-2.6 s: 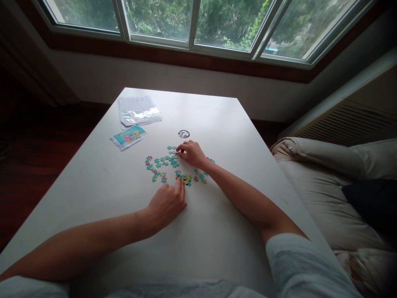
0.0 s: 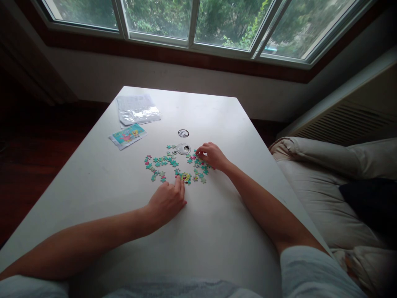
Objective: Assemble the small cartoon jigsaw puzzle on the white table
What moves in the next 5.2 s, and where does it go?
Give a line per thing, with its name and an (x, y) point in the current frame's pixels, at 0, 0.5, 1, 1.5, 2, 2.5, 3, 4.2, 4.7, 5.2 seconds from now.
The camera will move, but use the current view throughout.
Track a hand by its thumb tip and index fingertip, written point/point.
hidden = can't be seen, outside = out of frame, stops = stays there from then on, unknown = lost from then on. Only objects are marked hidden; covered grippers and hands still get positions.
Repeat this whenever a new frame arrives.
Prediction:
small teal puzzle piece: hidden hidden hidden hidden hidden (195, 156) (196, 155) (183, 170) (183, 170) hidden
right hand: (199, 155)/(196, 155) (196, 156)/(191, 157) (194, 156)/(192, 156) (194, 156)/(193, 154) (194, 157)/(194, 154) (195, 158)/(193, 154) (195, 158)/(195, 155) (182, 169)/(182, 169) (183, 170)/(183, 170) (204, 151)/(203, 151)

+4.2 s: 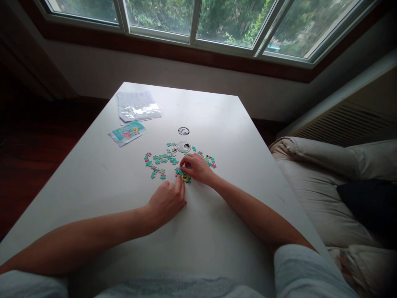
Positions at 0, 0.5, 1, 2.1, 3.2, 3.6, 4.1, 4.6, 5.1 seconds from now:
right hand: (182, 167)/(182, 167) (182, 168)/(183, 168) (204, 149)/(202, 149) (210, 156)/(207, 155) (207, 162)/(206, 160) (207, 163)/(206, 162) (199, 160)/(198, 158) (192, 165)/(187, 161) (189, 169)/(192, 168)

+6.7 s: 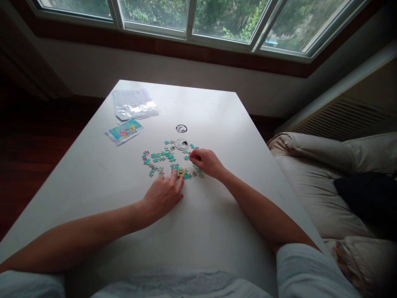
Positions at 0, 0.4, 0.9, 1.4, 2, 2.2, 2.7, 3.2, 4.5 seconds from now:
bunch of loose teal puzzle pieces: (159, 158) (159, 158) (159, 158) (164, 155) (170, 150) (171, 150) (171, 148) (168, 151) (168, 150)
bunch of loose teal and pink puzzle pieces: (196, 164) (196, 164) (192, 156) (196, 153) (194, 151) (194, 150) (191, 151) (201, 150) (201, 150)
dark-patterned puzzle piece: (172, 147) (172, 147) (172, 147) (172, 147) hidden hidden hidden (175, 140) (181, 162)
left hand: (180, 194)/(182, 177) (181, 195)/(184, 179) (179, 181)/(181, 170) (166, 171)/(162, 150) (175, 156)/(173, 139) (177, 156)/(175, 136) (173, 151)/(173, 138) (162, 143)/(166, 139) (167, 149)/(171, 149)
right hand: (191, 159)/(191, 160) (199, 151)/(199, 153) (190, 165)/(188, 152) (194, 159)/(196, 144) (188, 156)/(191, 140) (188, 156)/(191, 140) (187, 152)/(184, 148) (174, 143)/(172, 140) (182, 164)/(182, 161)

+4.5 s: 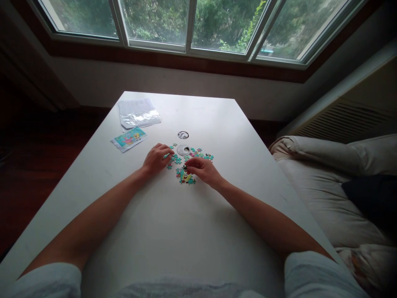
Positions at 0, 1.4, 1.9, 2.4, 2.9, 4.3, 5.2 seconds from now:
left hand: (172, 155)/(175, 155) (179, 179)/(176, 178) (180, 184)/(182, 182) (186, 189)/(185, 186) (190, 209)/(191, 190) (190, 202)/(186, 195) (188, 201)/(189, 185)
right hand: (186, 170)/(185, 166) (188, 174)/(187, 173) (187, 172)/(187, 173) (188, 172)/(188, 173) (188, 172)/(188, 172) (188, 172)/(188, 173) (194, 153)/(194, 154)

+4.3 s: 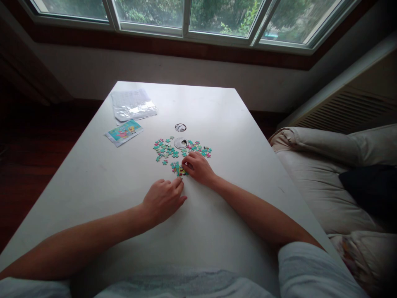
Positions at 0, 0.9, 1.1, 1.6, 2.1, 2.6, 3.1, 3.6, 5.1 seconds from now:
left hand: (185, 196)/(180, 189) (182, 195)/(184, 179) (182, 194)/(180, 183) (183, 190)/(181, 184) (182, 189)/(181, 184) (186, 193)/(185, 189) (173, 165)/(173, 165) (167, 157)/(169, 151) (178, 155)/(179, 147)
right hand: (184, 165)/(184, 167) (189, 145)/(189, 147) (193, 141)/(192, 143) (205, 143)/(202, 144) (213, 144)/(209, 144) (205, 145)/(200, 145) stops

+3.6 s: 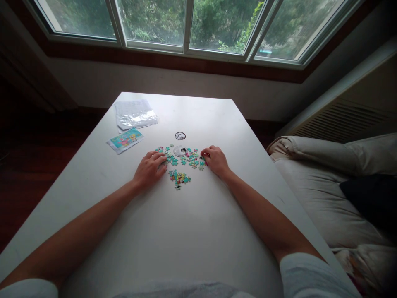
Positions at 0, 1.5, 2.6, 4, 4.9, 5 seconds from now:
black and yellow puzzle piece: (204, 156) (204, 154) (204, 154) (183, 177) (180, 178) (179, 178)
left hand: (166, 165)/(168, 159) (177, 163)/(178, 155) (176, 161)/(177, 153) (178, 168)/(179, 168) (175, 164)/(177, 165) (175, 164)/(177, 165)
right hand: (204, 154)/(201, 156) (203, 156)/(200, 154) (203, 156)/(201, 155) (185, 178)/(185, 178) (182, 180)/(181, 180) (181, 183)/(179, 180)

